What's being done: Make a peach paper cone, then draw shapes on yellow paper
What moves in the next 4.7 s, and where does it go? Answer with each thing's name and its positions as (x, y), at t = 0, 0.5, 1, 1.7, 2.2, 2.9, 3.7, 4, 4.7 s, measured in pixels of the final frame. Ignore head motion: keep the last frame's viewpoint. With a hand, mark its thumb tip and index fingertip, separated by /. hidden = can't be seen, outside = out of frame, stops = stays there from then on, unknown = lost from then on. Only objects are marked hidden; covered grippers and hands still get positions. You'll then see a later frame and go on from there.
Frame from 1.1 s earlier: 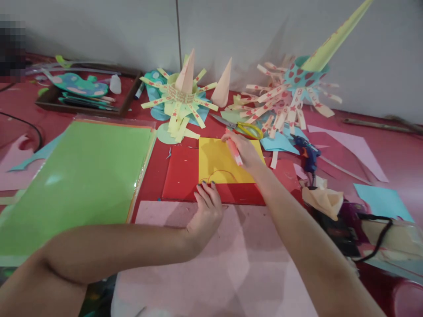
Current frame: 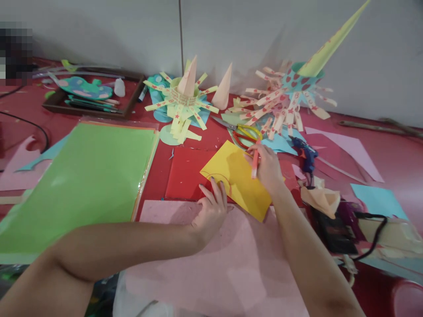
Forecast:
orange-red pen: (256, 161) (239, 164) (236, 167) (233, 168) (233, 168) (233, 167) (236, 166) (238, 166) (242, 166)
right hand: (246, 154)/(247, 152) (223, 155)/(228, 165) (218, 161)/(226, 172) (218, 162)/(226, 172) (219, 162)/(226, 172) (218, 161)/(225, 171) (221, 159)/(226, 169) (224, 158)/(228, 169) (228, 158)/(232, 170)

